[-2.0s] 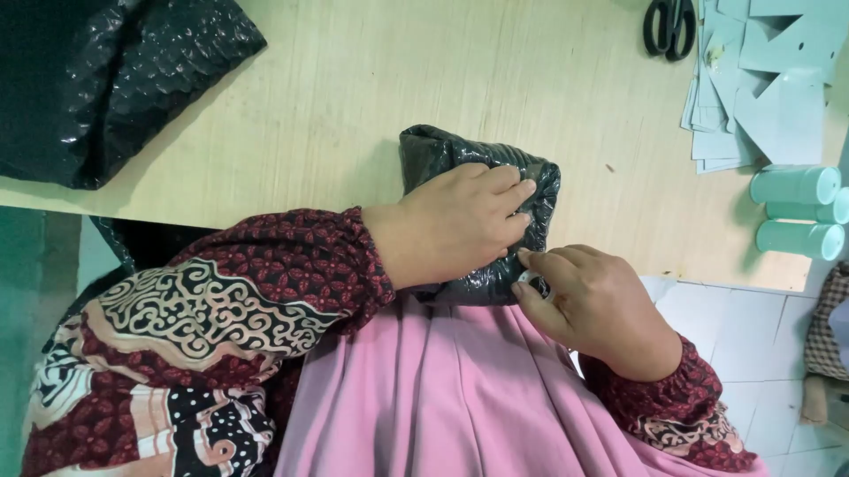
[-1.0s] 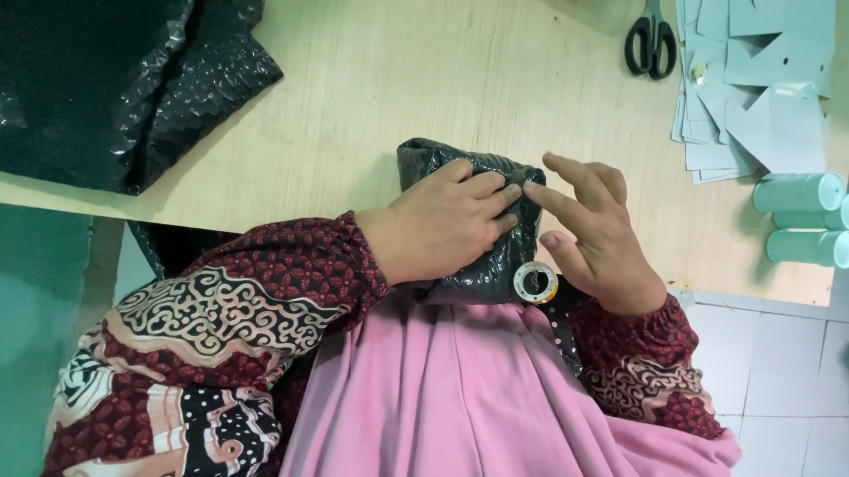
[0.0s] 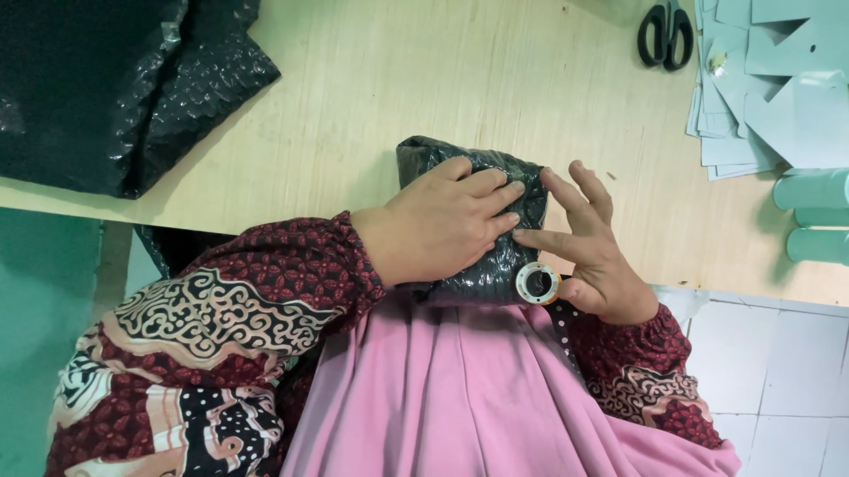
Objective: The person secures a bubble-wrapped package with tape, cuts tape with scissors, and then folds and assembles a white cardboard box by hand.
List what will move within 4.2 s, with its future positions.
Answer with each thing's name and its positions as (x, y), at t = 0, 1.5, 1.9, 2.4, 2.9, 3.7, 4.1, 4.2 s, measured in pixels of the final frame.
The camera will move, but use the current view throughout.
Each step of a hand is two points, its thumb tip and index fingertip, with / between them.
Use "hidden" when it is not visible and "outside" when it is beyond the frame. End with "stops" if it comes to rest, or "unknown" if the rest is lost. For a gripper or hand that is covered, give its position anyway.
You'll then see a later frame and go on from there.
black bubble-wrapped package: (474, 223) (478, 179) (484, 172) stops
small yellow tape roll: (537, 282) (509, 205) (512, 201) (514, 211) (511, 203) (505, 197) (516, 203) (515, 203)
black-handled scissors: (667, 13) (676, 1) (676, 38) (680, 237) (630, 298) (596, 272) (572, 273) (567, 274)
left hand: (499, 243)/(513, 216) (485, 197)/(518, 175) (495, 195)/(529, 171) (515, 228)/(523, 183) (507, 224)/(510, 178) (502, 226)/(497, 173) (512, 231)/(505, 179) (513, 231)/(505, 181)
right hand: (561, 298)/(515, 235) (673, 41)/(664, 46) (674, 84)/(685, 55) (631, 301)/(628, 229) (675, 336)/(572, 317) (624, 305)/(560, 296) (602, 302)/(546, 292) (598, 304)/(541, 294)

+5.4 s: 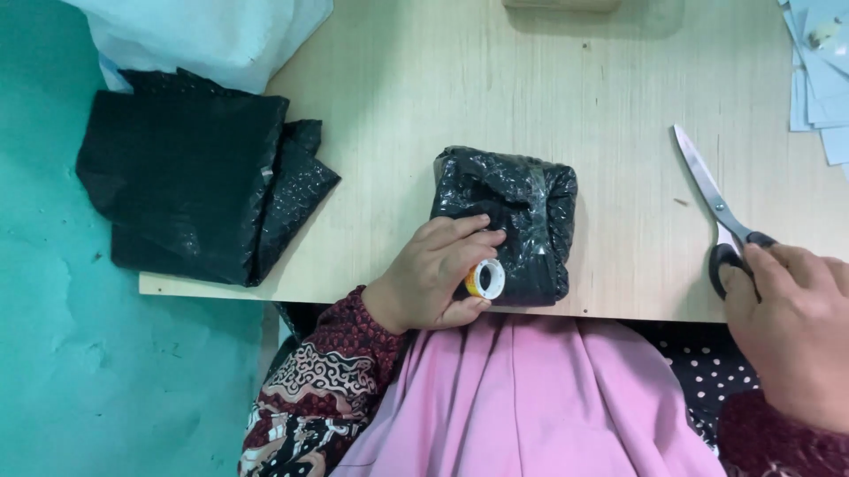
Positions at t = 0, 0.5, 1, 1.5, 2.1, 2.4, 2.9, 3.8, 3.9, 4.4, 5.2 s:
black bubble-wrapped package: (505, 227) (505, 227) (482, 230) (476, 234) (453, 257) (466, 257) (460, 262) stops
small yellow tape roll: (486, 278) (488, 281) (480, 287) (495, 280) (456, 265) (470, 207) (483, 203) (490, 203) (501, 197) (519, 206) (537, 221)
left hand: (490, 304)/(494, 254) (495, 297)/(493, 253) (482, 312)/(491, 261) (495, 300)/(504, 251) (455, 283)/(473, 244) (466, 208)/(478, 201) (483, 215)/(485, 202) (476, 203)/(498, 187) (465, 199)/(493, 176) (506, 241)/(491, 196) (492, 243)/(487, 244)
right hand: (737, 259)/(748, 252) (521, 313)/(522, 258) (485, 189)/(491, 145) (495, 198)/(482, 195) (494, 210)/(475, 203) (500, 204)/(488, 205) (530, 180)/(508, 161) (523, 211)/(524, 202) (531, 207)/(538, 197) (530, 224)/(544, 219) (544, 233)/(568, 194)

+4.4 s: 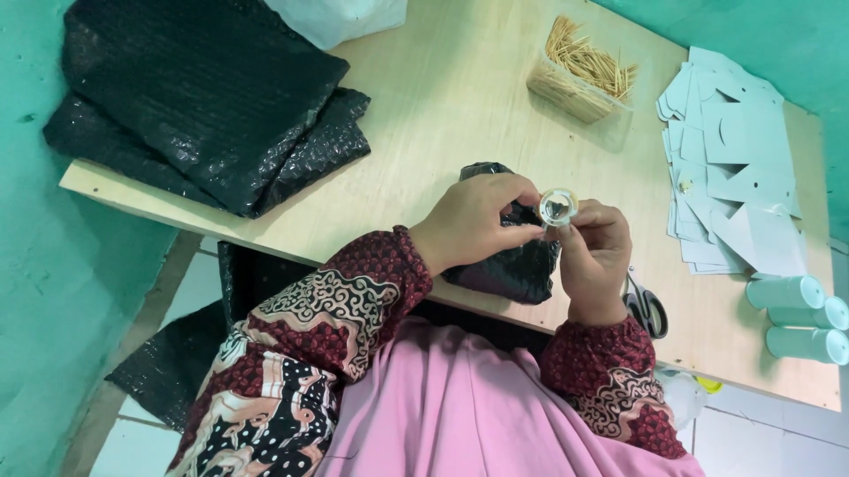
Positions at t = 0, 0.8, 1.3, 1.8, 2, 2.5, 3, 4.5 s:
small yellow tape roll: (558, 207) (566, 222) (536, 285) (589, 269) (590, 259) (559, 248) stops
left hand: (542, 230)/(539, 194) (546, 222)/(543, 222) (514, 225)/(514, 226) (519, 265)/(530, 180) (504, 272)/(534, 166) (505, 250)/(512, 198) (504, 246)/(513, 213) (510, 228)/(516, 228)
right hand: (561, 223)/(572, 221) (572, 231)/(593, 208) (544, 282)/(535, 258) (598, 261)/(591, 243) (601, 253)/(597, 236) (568, 238)/(564, 225) (569, 232)/(566, 219) (570, 232)/(568, 220)

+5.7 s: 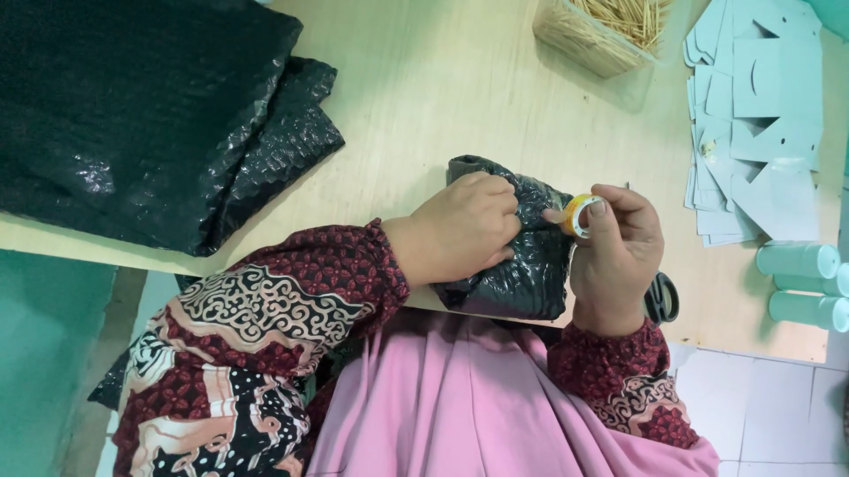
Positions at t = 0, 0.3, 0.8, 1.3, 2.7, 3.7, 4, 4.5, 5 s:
small yellow tape roll: (582, 216) (568, 205) (548, 201) (529, 211) (534, 223) (548, 286) (535, 291) (521, 288) hidden
left hand: (510, 253)/(514, 223) (516, 247)/(509, 229) (519, 247)/(501, 235) (503, 242)/(503, 232) (506, 231)/(516, 214) (512, 226)/(495, 229) (512, 219)/(495, 227) (515, 240)/(494, 233) (505, 229)/(496, 221)
right hand: (595, 204)/(596, 188) (577, 195)/(586, 183) (558, 192)/(566, 182) (537, 200)/(543, 192) (523, 217)/(526, 205) (558, 282)/(541, 255) (546, 286)/(518, 263) (527, 285)/(509, 274) (515, 288)/(517, 284)

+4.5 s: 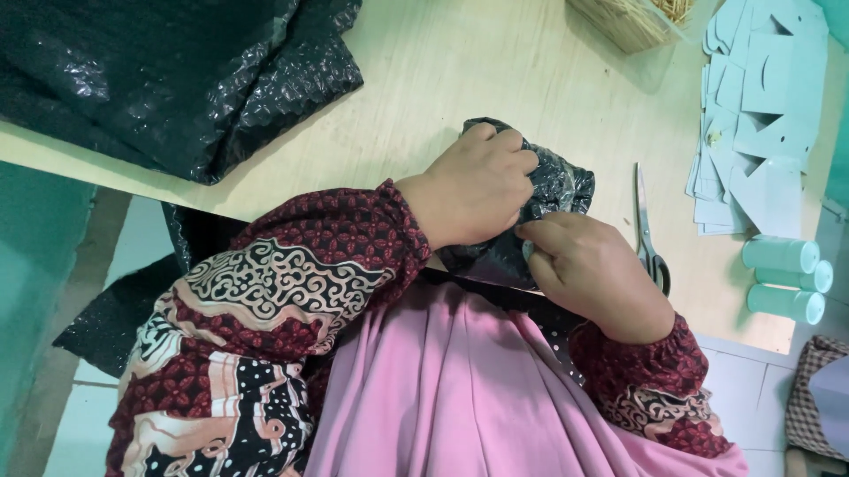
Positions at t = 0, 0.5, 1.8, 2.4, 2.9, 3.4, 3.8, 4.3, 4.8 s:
black bubble-wrapped package: (517, 207) (517, 206) (524, 212) (520, 213) (533, 216) stops
small yellow tape roll: (533, 250) hidden (556, 228) (556, 228) (555, 227) (568, 230) (566, 223) (580, 229) (600, 228)
black-handled scissors: (647, 241) (647, 241) (647, 241) (640, 243) (636, 243) (629, 258) (591, 264) (579, 258) (586, 255)
left hand: (527, 204)/(507, 196) (519, 193)/(511, 184) (495, 224)/(515, 206) (483, 228)/(509, 206) (522, 253)/(571, 212) (538, 234)/(579, 208) (529, 232)/(573, 207) (541, 236)/(587, 212) (554, 242)/(608, 209)
right hand: (540, 248)/(522, 236) (524, 253)/(526, 249) (579, 290)/(600, 237) (645, 288)/(656, 275) (642, 280)/(642, 258) (613, 309)/(652, 255) (606, 286)/(624, 253) (600, 295)/(605, 251) (605, 291)/(610, 254)

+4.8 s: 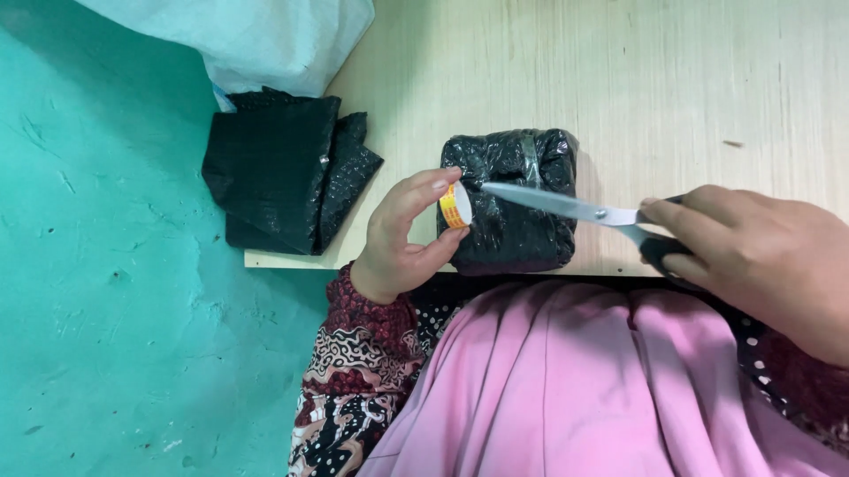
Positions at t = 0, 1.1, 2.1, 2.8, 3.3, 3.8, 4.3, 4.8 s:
small yellow tape roll: (455, 204) (660, 318) outside outside outside stops
black-handled scissors: (613, 215) (755, 179) stops
left hand: (465, 225)/(447, 187) (655, 334)/(671, 305) (665, 368)/(694, 352) (611, 366)/(641, 349) (534, 372)/(560, 361) (472, 234)/(488, 187) (483, 266)/(505, 190) (490, 241)/(511, 191)
right hand: (669, 250)/(654, 203) (677, 343)/(665, 339) outside outside outside (520, 278)/(513, 187) (524, 291)/(519, 178) (525, 280)/(518, 211)

